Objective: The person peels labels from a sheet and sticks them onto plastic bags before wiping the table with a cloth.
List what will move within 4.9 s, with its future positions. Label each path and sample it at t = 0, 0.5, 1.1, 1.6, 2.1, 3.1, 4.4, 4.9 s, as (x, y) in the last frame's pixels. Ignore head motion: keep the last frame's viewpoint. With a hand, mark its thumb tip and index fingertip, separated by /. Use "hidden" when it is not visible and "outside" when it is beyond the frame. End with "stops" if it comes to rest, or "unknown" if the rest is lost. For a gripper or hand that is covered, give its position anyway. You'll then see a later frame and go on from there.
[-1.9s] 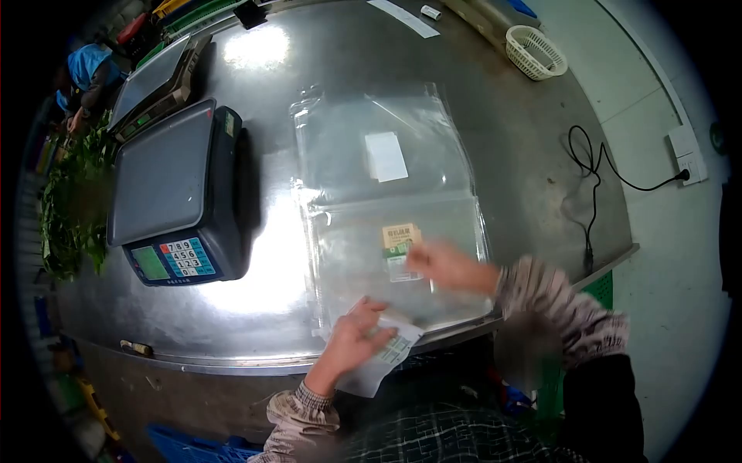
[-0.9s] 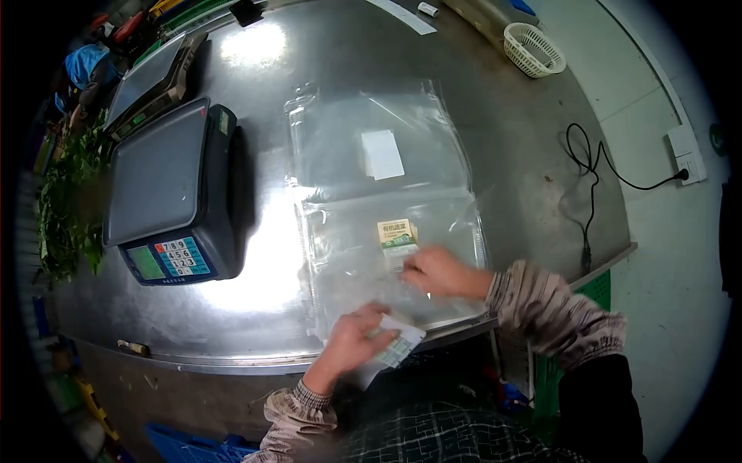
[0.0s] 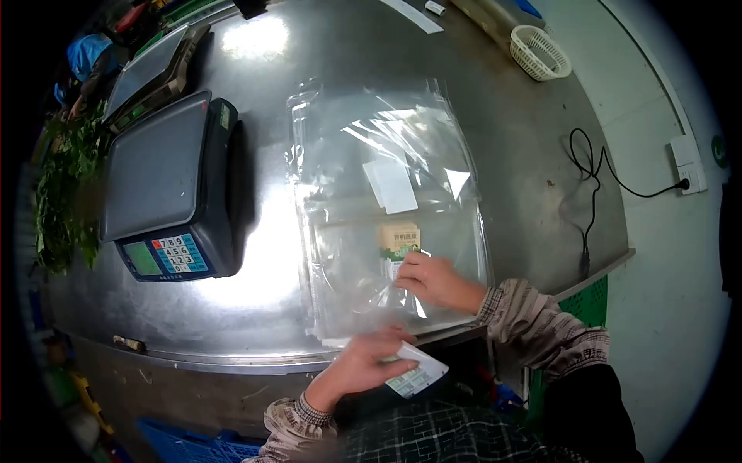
white label backing sheet: (412, 370) (388, 347) (393, 346) (391, 335) (392, 339) (389, 343) stops
clear labeled plastic bag: (397, 266) (397, 171) hidden hidden hidden hidden hidden hidden
clear labeled plastic bag: hidden (393, 263) (393, 175) (387, 149) (387, 149) (387, 149) hidden hidden
clear labeled plastic bag: hidden hidden (397, 264) (397, 264) (397, 264) (397, 264) (400, 183) hidden
left hand: (411, 367)/(408, 354) (391, 329)/(389, 315) (396, 324)/(393, 313) (379, 305)/(381, 301) (369, 294)/(373, 291) (391, 319)/(375, 325) (390, 323)/(385, 314) (392, 325)/(387, 310)
right hand: (401, 291)/(404, 282) (393, 254)/(400, 226) (411, 162)/(412, 163) (396, 198)/(403, 183) (399, 295)/(393, 276) (391, 312)/(394, 302) (403, 221)/(409, 210) (401, 263)/(413, 249)

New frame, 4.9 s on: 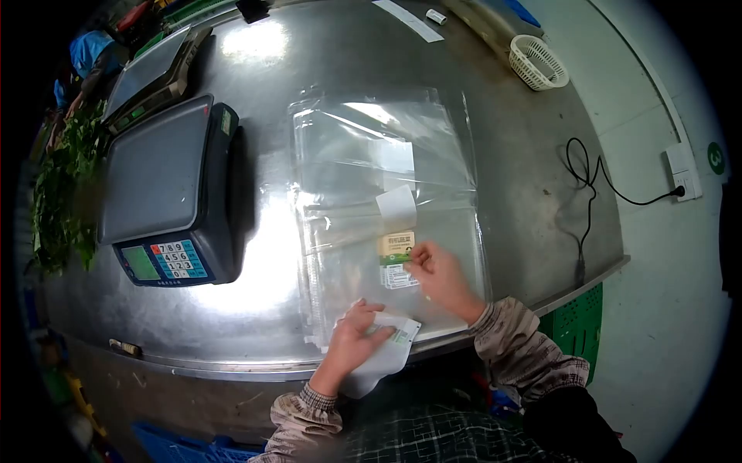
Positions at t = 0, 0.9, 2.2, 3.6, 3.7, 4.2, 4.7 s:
white label backing sheet: (384, 351) (390, 360) (396, 348) (397, 334) (400, 336) (409, 348) (402, 364)
left hand: (391, 332)/(387, 318) (396, 341)/(390, 334) (398, 337)/(393, 326) (394, 307)/(394, 294) (398, 309)/(398, 293) (397, 319)/(396, 317) (395, 330)/(378, 339)
right hand: (401, 271)/(412, 258) (459, 60)/(460, 58) (398, 253)/(404, 231) (421, 293)/(419, 273) (421, 292)/(417, 275) (422, 309)/(421, 304) (404, 316)/(404, 308)

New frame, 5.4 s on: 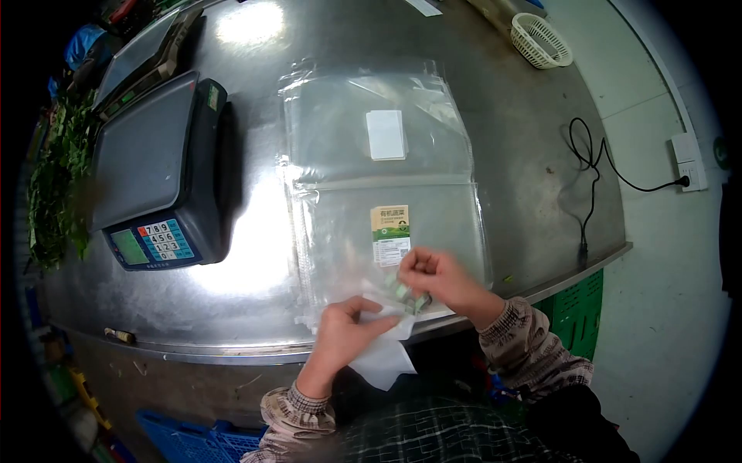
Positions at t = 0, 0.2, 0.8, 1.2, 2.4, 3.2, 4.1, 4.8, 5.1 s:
white label backing sheet: (383, 352) (379, 342) (381, 354) (378, 338) (385, 335) (402, 345) (389, 317) (392, 331) (383, 377)
clear labeled plastic bag: (390, 245) (390, 245) (390, 244) (388, 129) hidden hidden hidden hidden hidden
clear labeled plastic bag: hidden hidden hidden hidden (394, 241) (393, 235) (382, 127) stops
small green stickers: (409, 295) (402, 247) hidden hidden hidden hidden hidden hidden hidden
left hand: (389, 319)/(375, 316) (379, 315)/(373, 310) (375, 325)/(375, 329) (369, 297)/(375, 302) (394, 297)/(373, 309) (403, 321)/(402, 321) (385, 274)/(387, 279) (393, 286)/(381, 297) (411, 311)/(399, 315)
right hand: (400, 274)/(400, 277) (396, 234)/(402, 237) (399, 263)/(406, 260) (405, 212)/(411, 204) (389, 185)/(400, 184) (402, 265)/(403, 258) (418, 276)/(420, 265) (430, 290)/(431, 290) (376, 338)/(383, 320)

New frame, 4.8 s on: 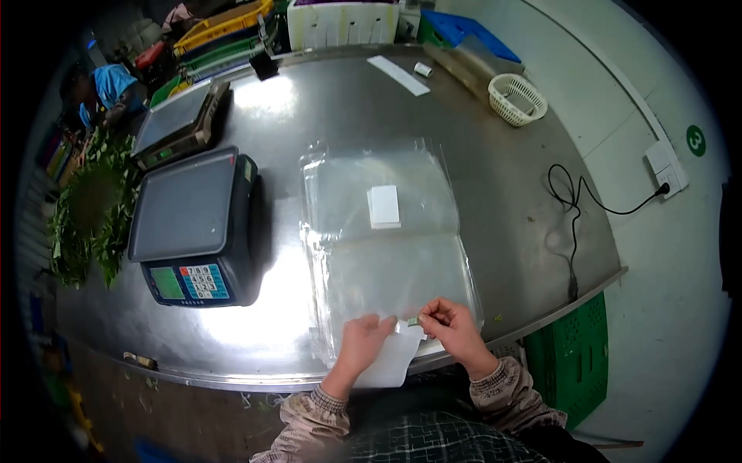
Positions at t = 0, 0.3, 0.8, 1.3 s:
white label backing sheet: (392, 355) (384, 388) (380, 378) (359, 416)
left hand: (392, 321)/(384, 331) (406, 338)/(396, 340) (357, 372)/(355, 364) (353, 417)/(353, 421)
right hand: (419, 319)/(420, 319) (376, 351)/(382, 338) (388, 399)/(379, 393) (456, 383)/(455, 384)

